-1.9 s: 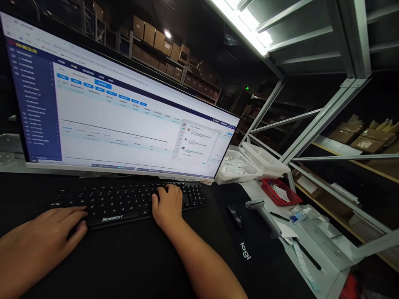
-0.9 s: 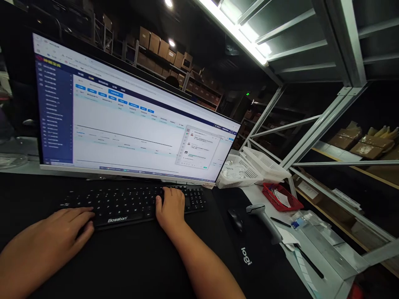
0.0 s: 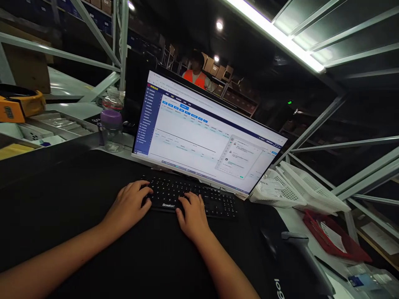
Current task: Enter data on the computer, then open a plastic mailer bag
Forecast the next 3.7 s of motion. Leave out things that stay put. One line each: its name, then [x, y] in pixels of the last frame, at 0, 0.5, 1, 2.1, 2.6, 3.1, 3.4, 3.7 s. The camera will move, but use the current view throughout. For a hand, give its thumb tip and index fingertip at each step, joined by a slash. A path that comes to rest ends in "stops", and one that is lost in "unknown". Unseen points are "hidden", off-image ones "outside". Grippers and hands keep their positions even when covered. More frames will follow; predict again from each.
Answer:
left hand: [148, 197]/[152, 193] [158, 204]/[158, 194] [160, 207]/[163, 200] [160, 203]/[159, 193] [158, 202]/[158, 194] [159, 205]/[157, 197] [159, 205]/[158, 202] [156, 201]/[152, 198]

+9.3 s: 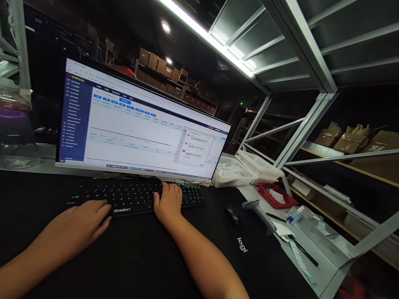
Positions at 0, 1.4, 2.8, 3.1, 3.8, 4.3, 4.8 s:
left hand: [109, 216]/[110, 212] [109, 216]/[109, 210] [105, 215]/[109, 212] [106, 214]/[110, 214] [109, 213]/[110, 203] stops
right hand: [156, 193]/[163, 182] [155, 194]/[159, 190] unknown

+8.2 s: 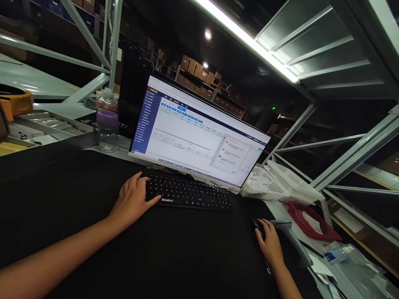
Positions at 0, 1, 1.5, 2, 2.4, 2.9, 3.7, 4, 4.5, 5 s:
left hand: [158, 195]/[147, 180] [157, 198]/[151, 188] [156, 197]/[150, 186] [156, 198]/[151, 187] [158, 198]/[154, 190] [155, 198]/[148, 186] [158, 201]/[153, 188] [159, 201]/[160, 191] [158, 200]/[158, 192] [158, 200]/[157, 191]
right hand: [257, 229]/[258, 220] [255, 228]/[257, 219] [214, 215]/[215, 200] [171, 199]/[177, 187] [172, 200]/[176, 189] [175, 201]/[173, 196] [173, 201]/[171, 194] [168, 199]/[170, 192] [179, 195]/[181, 188] [193, 191]/[196, 184]

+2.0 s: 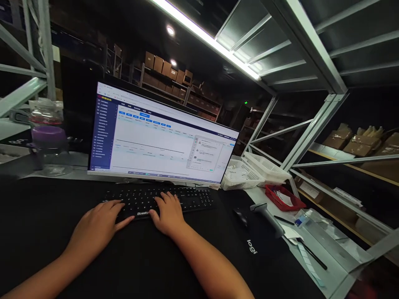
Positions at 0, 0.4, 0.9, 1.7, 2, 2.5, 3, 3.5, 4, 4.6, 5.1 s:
left hand: [131, 214]/[123, 205] [132, 214]/[128, 206] [129, 215]/[118, 204] [133, 217]/[125, 205] [134, 217]/[134, 206] [133, 216]/[132, 207] [133, 216]/[131, 206] [132, 216]/[130, 206] [133, 216]/[130, 206] [132, 214]/[129, 205] [134, 215]/[130, 203]
right hand: [148, 211]/[154, 197] [149, 212]/[152, 200] [153, 212]/[150, 208] [150, 213]/[147, 206] [144, 212]/[146, 205] [157, 205]/[159, 197] [172, 197]/[175, 190] [173, 196]/[177, 189] [173, 197]/[176, 190] [159, 209]/[157, 200] [158, 209]/[156, 200]

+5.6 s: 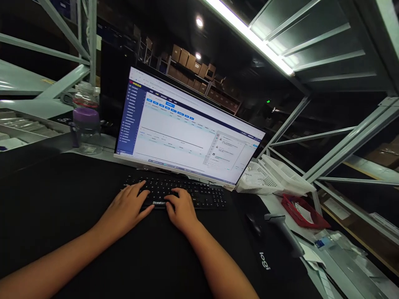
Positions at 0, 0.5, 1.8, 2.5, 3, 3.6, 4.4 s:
right hand: [166, 203]/[164, 198] [165, 202]/[166, 193] [184, 190]/[189, 181] [236, 206]/[234, 197] [251, 226]/[251, 214] stops

